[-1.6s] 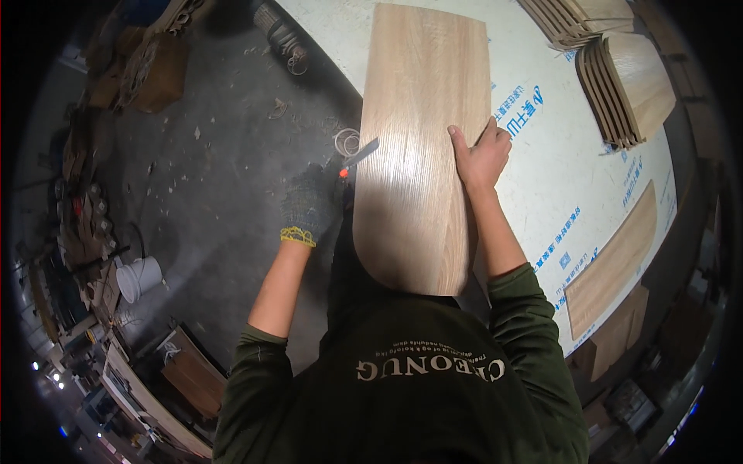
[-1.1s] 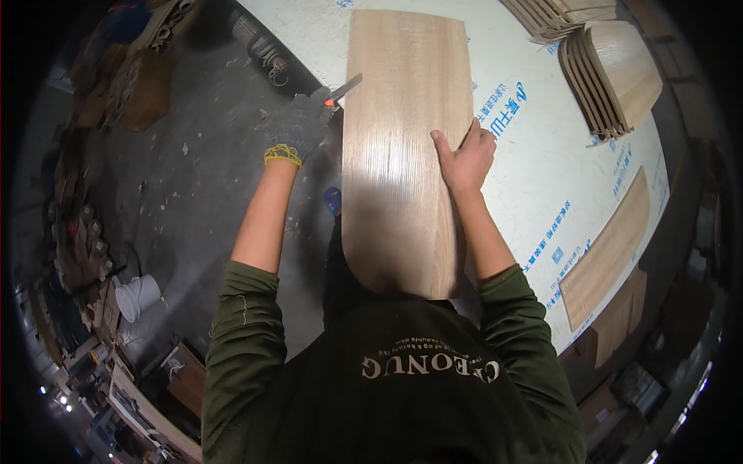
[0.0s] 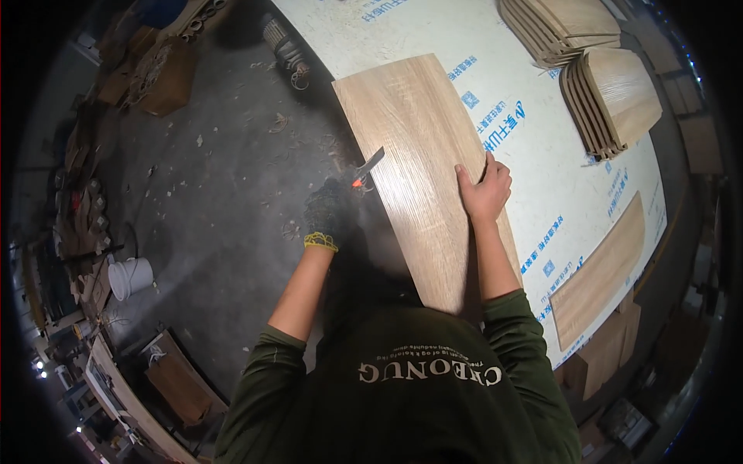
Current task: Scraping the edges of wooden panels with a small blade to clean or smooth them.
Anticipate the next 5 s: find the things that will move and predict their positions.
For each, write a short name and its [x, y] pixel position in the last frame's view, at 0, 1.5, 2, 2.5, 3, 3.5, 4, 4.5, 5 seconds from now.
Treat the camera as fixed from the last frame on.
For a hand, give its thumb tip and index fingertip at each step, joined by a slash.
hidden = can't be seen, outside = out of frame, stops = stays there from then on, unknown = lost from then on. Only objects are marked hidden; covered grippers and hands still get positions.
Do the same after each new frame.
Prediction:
orange and black utility knife: [358, 183] [318, 106] [318, 223] [311, 177] [305, 127] hidden hidden hidden hidden
left hand: [356, 193]/[347, 178] [316, 108]/[306, 103] [325, 227]/[316, 223] [378, 198]/[401, 172] [322, 92]/[325, 75] [362, 182]/[367, 170] [336, 93]/[342, 80] [368, 201]/[384, 187] [332, 89]/[332, 75]
right hand: [458, 170]/[489, 155] [461, 175]/[490, 157] [460, 174]/[490, 157] [464, 177]/[492, 159] stops

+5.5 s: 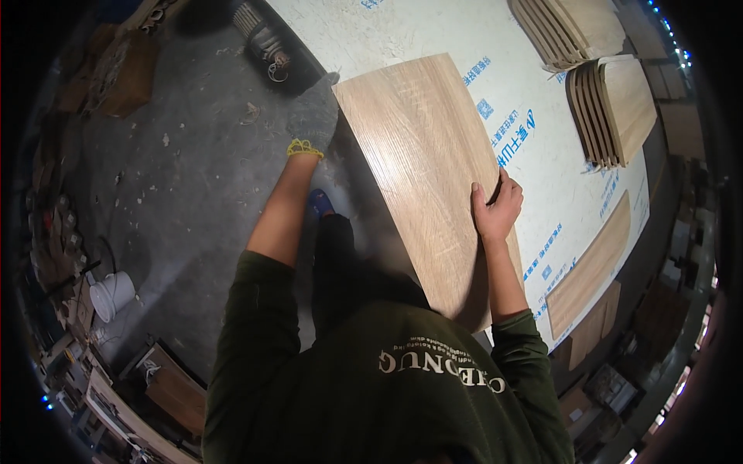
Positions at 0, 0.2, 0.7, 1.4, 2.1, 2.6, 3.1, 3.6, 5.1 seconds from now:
light wooden panel with rounded corner: [426, 178] [425, 178] [425, 183] [427, 190] [445, 173] [447, 172] [433, 158] [430, 158] [418, 127]
orange and black utility knife: hidden hidden [330, 251] [350, 272] [367, 290] [351, 225] [315, 259] [334, 302] [262, 186]
left hand: [330, 92]/[336, 72] [331, 109]/[346, 88] [370, 232]/[374, 216] [344, 137]/[352, 115] [390, 288]/[389, 279] [386, 200]/[394, 181] [363, 230]/[374, 214] [383, 290]/[383, 275] [307, 170]/[310, 152]

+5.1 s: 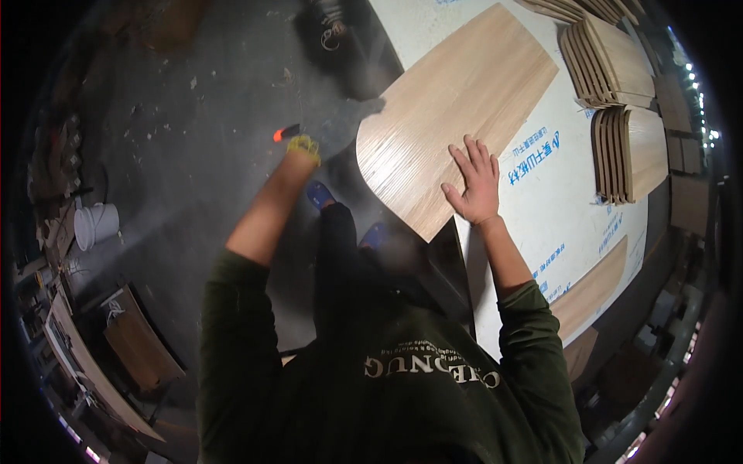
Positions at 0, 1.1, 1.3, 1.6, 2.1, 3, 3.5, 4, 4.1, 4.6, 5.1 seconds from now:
light wooden panel with rounded corner: [459, 116] [457, 104] [456, 104] [453, 109] [453, 110] [453, 111] [456, 104] [457, 99] [464, 113] [478, 141] [474, 146]
orange and black utility knife: [294, 130] [348, 256] [341, 260] [319, 231] [331, 234] [352, 241] [323, 279] [326, 284] [327, 283] [329, 275] [333, 264]
left hand: [344, 127]/[351, 111] [404, 231]/[409, 217] [377, 219]/[366, 206] [362, 187]/[368, 167] [345, 158]/[346, 141] [389, 205]/[389, 191] [308, 234]/[323, 239] [319, 266]/[334, 267] [321, 267]/[332, 263] [356, 204]/[365, 183] [377, 263]/[387, 242]
right hand: [442, 186]/[452, 148] [433, 171]/[447, 132] [430, 165]/[446, 127] [433, 164]/[447, 127] unknown

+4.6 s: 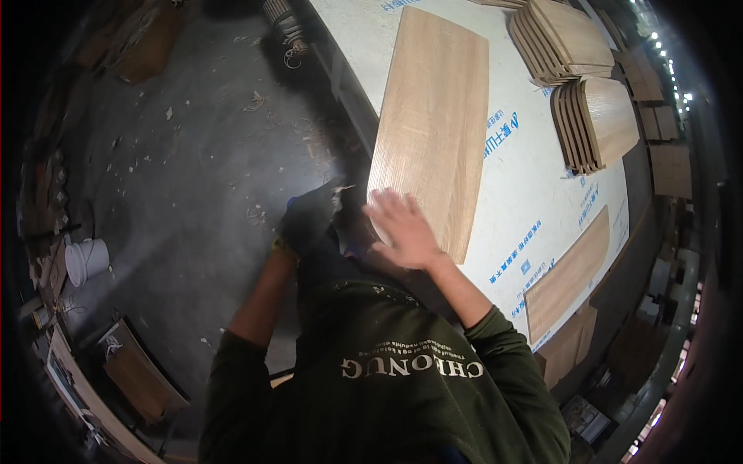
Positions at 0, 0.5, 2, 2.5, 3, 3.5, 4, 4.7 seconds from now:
light wooden panel with rounded corner: [432, 130] [431, 137] [432, 135] [427, 136] [418, 130] [416, 139] [433, 139] [426, 130]
orange and black utility knife: [312, 281] [312, 268] [332, 286] [307, 259] [309, 254] [311, 249] [269, 219] [296, 268]
left hand: [327, 208]/[333, 187] [355, 262]/[362, 241] [323, 245]/[336, 248] [317, 226]/[317, 208] [348, 214]/[357, 194] [317, 206]/[313, 186] [327, 193]/[330, 172] [347, 250]/[352, 236]
right hand: [375, 245]/[367, 209] [433, 215]/[446, 182] [555, 220]/[566, 206] [381, 235]/[359, 206] [427, 195]/[441, 165] [379, 232]/[404, 196] [400, 233]/[413, 168] [380, 216]/[405, 150]

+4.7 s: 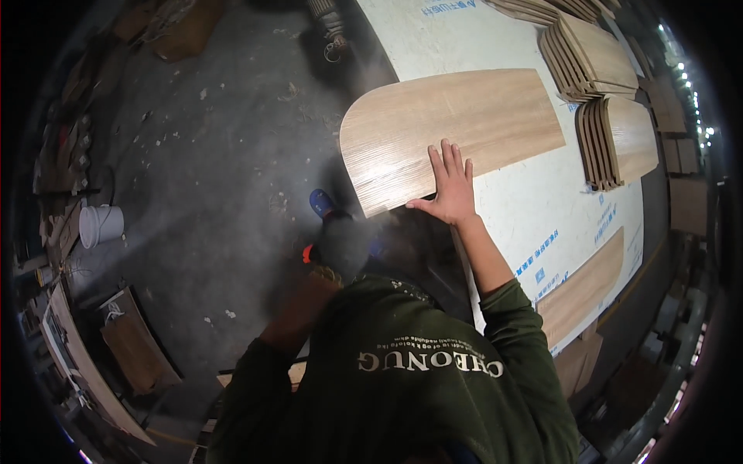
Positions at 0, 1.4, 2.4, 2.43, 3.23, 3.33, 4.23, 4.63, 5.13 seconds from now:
light wooden panel with rounded corner: [455, 130] [450, 143] [454, 157] [454, 158] [453, 162] [453, 161] [460, 158] stops
orange and black utility knife: [315, 248] [327, 229] [355, 194] [356, 203] [375, 270] [378, 286] [342, 262] [359, 262] [382, 269]
left hand: [368, 236]/[374, 224] [335, 198]/[338, 189] [410, 182]/[423, 152] [412, 192]/[423, 162] [414, 270]/[425, 258] [420, 290]/[434, 281] [357, 228]/[364, 228] [362, 232]/[367, 245] [406, 150]/[417, 133]
right hand: [405, 206]/[435, 146] [400, 222]/[402, 174] [489, 258]/[507, 235] [489, 257]/[506, 235] [493, 255]/[507, 233] [494, 254]/[508, 232] [435, 255]/[432, 219] [422, 210]/[411, 174] [499, 236]/[519, 215]

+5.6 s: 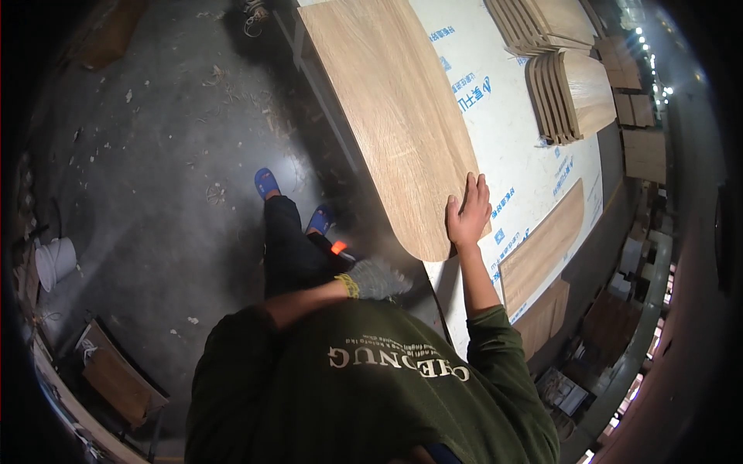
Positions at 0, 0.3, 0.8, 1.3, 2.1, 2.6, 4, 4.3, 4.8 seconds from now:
light wooden panel with rounded corner: [401, 122] [403, 121] [406, 118] [484, 116] [477, 87] [464, 93] [508, 245] [507, 268] [538, 254]
orange and black utility knife: [348, 254] [313, 257] [251, 263] [224, 151] [261, 81] [240, 116] [372, 220] [402, 232] [443, 249]
left hand: [394, 291]/[405, 286] [326, 244]/[336, 230] [272, 223]/[274, 198] [276, 122]/[273, 109] [289, 47]/[301, 38] [257, 79]/[265, 82] [419, 226]/[415, 218] [438, 252]/[446, 228] [479, 263]/[489, 236]
right hand: [449, 199]/[471, 175] [372, 221]/[391, 177] [361, 153]/[357, 116] [500, 111]/[504, 121] outside outside [508, 279]/[524, 285] [452, 305]/[469, 315] [498, 295]/[509, 303]

